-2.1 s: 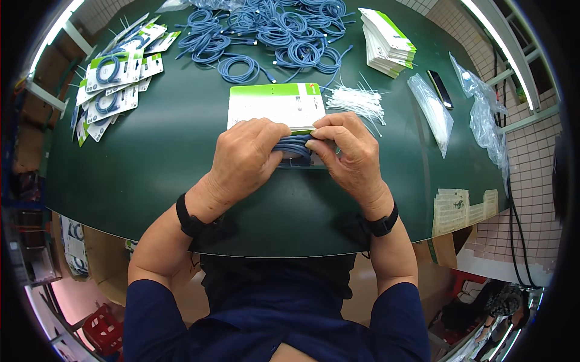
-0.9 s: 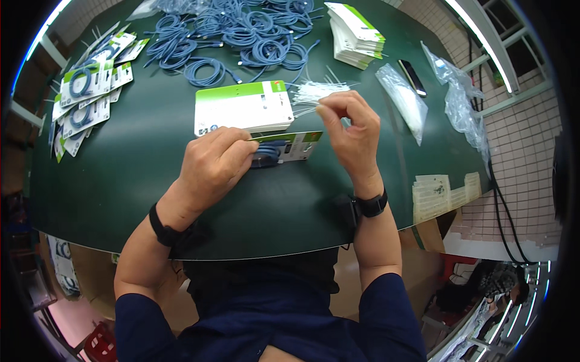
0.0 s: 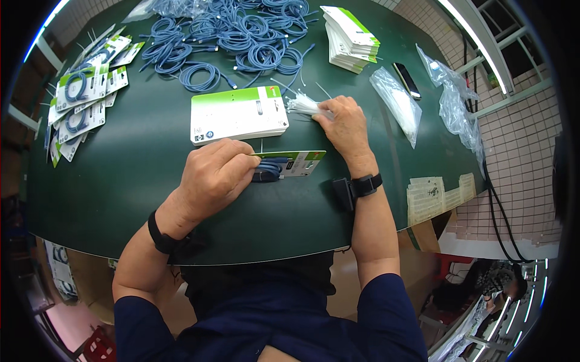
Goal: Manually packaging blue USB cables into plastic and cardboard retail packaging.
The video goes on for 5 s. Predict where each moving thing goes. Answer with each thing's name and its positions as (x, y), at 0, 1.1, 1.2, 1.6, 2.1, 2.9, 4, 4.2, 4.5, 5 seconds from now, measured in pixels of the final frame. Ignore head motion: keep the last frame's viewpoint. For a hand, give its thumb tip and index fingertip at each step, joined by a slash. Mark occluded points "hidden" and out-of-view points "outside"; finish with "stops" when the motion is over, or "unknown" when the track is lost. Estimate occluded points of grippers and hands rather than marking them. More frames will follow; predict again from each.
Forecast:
green and white card with coiled blue cable: (275, 167) (276, 169) (277, 169) (284, 180) (282, 179) (280, 172) stops
white zip tie: hidden hidden (330, 98) (334, 99) (309, 105) (297, 110) (271, 134) (271, 134) (269, 151) (269, 173)
left hand: (251, 165)/(251, 161) (252, 167)/(254, 164) (252, 167)/(254, 163) (257, 176)/(258, 175) (257, 173)/(258, 172) (255, 171)/(257, 168) stops
right hand: (318, 114)/(321, 107) (335, 119)/(336, 119) (336, 117)/(338, 117) (316, 114)/(318, 117) (303, 120)/(303, 125) (293, 116)/(293, 122) (269, 138)/(271, 138) (268, 141)/(271, 141) (268, 150)/(269, 151) (267, 149)/(267, 155)

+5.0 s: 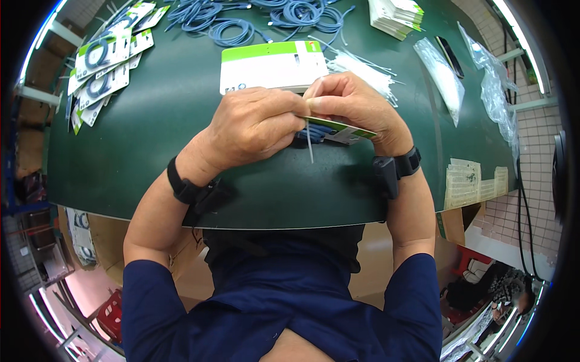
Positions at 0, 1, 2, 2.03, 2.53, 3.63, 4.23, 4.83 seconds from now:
green and white card with coiled blue cable: (318, 130) (310, 118) (294, 7) (292, 9) hidden (313, 48) (289, 75) (300, 57)
left hand: (293, 122)/(293, 122) (288, 104)/(289, 95) (265, 12)/(263, 10) (265, 13)/(262, 12) (307, 79)/(300, 80) (278, 47)/(273, 39) (261, 74)/(264, 67) (272, 63)/(266, 59)
right hand: (308, 103)/(307, 109) (377, 47)/(370, 38) (215, 174)/(224, 161) (215, 175)/(223, 161) (198, 181)/(206, 183) (413, 48)/(406, 63) (359, 32)/(360, 41) (367, 30)/(369, 37)

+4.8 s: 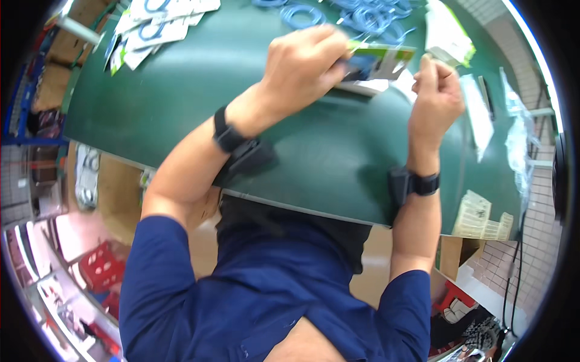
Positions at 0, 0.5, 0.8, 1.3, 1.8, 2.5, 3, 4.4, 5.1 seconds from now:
green and white card with coiled blue cable: (362, 64) (354, 105) (349, 123) (350, 128) (349, 132) (348, 131) (349, 130) (348, 112) (344, 114)
white zip tie: hidden (396, 61) (360, 92) (359, 88) (360, 83) (363, 82) (361, 88) (361, 93) (360, 95)
left hand: (336, 62)/(334, 57) (336, 95)/(340, 84) (341, 110)/(345, 98) (341, 111)/(344, 101) (342, 116)/(346, 105) (340, 115)/(345, 105) (340, 113)/(348, 101) (337, 93)/(350, 86) (330, 96)/(342, 89)
right hand: (421, 57)/(421, 63) (409, 73)/(411, 68) (366, 102)/(369, 93) (358, 92)/(367, 91) (360, 80)/(370, 80) (362, 76)/(372, 79) (361, 80)/(365, 74) (363, 106)/(363, 108) (360, 109)/(363, 110)

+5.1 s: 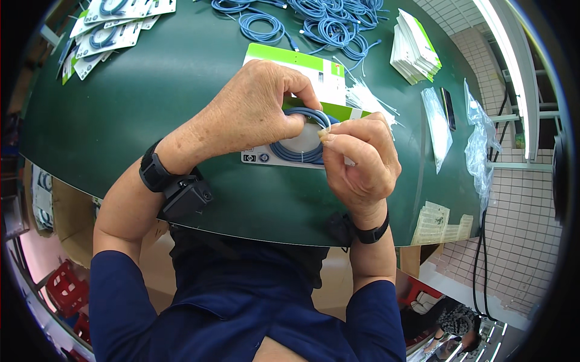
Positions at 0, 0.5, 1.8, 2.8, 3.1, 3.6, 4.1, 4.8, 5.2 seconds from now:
green and white card with coiled blue cable: (305, 137) (304, 137) (303, 137) (301, 138) (302, 141) (311, 132) (326, 142) (327, 156) (328, 157)
white zip tie: (326, 119) (325, 119) (324, 118) (321, 118) (320, 118) (315, 114) (312, 123) (320, 128) (318, 126)
left hand: (291, 116)/(304, 108) (291, 116)/(305, 108) (294, 116)/(309, 109) (298, 119)/(309, 109) (302, 119)/(311, 111) (295, 113)/(310, 107) (297, 123)/(319, 118) (299, 138)/(328, 135) (307, 149)/(327, 135)
right hand: (324, 133)/(330, 139) (322, 132)/(328, 137) (319, 134)/(328, 141) (317, 132)/(319, 135) (319, 134)/(314, 133) (381, 114)/(387, 112) (333, 147)/(327, 115) (334, 122)/(331, 118) (332, 118)/(328, 114)

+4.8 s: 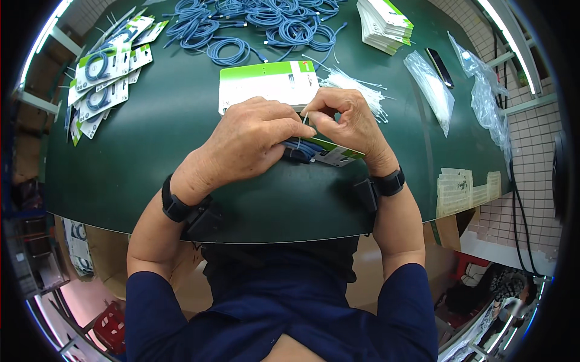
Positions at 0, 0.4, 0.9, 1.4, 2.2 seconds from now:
green and white card with coiled blue cable: (312, 150) (313, 151) (321, 142) hidden hidden
left hand: (282, 141)/(305, 131) (293, 149)/(305, 131) (305, 129)/(312, 121) (303, 93)/(298, 87) (324, 123)/(325, 112)
right hand: (314, 117)/(310, 115) (312, 113)/(308, 111) (320, 108)/(317, 111) (288, 149)/(285, 121) (213, 166)/(189, 137)

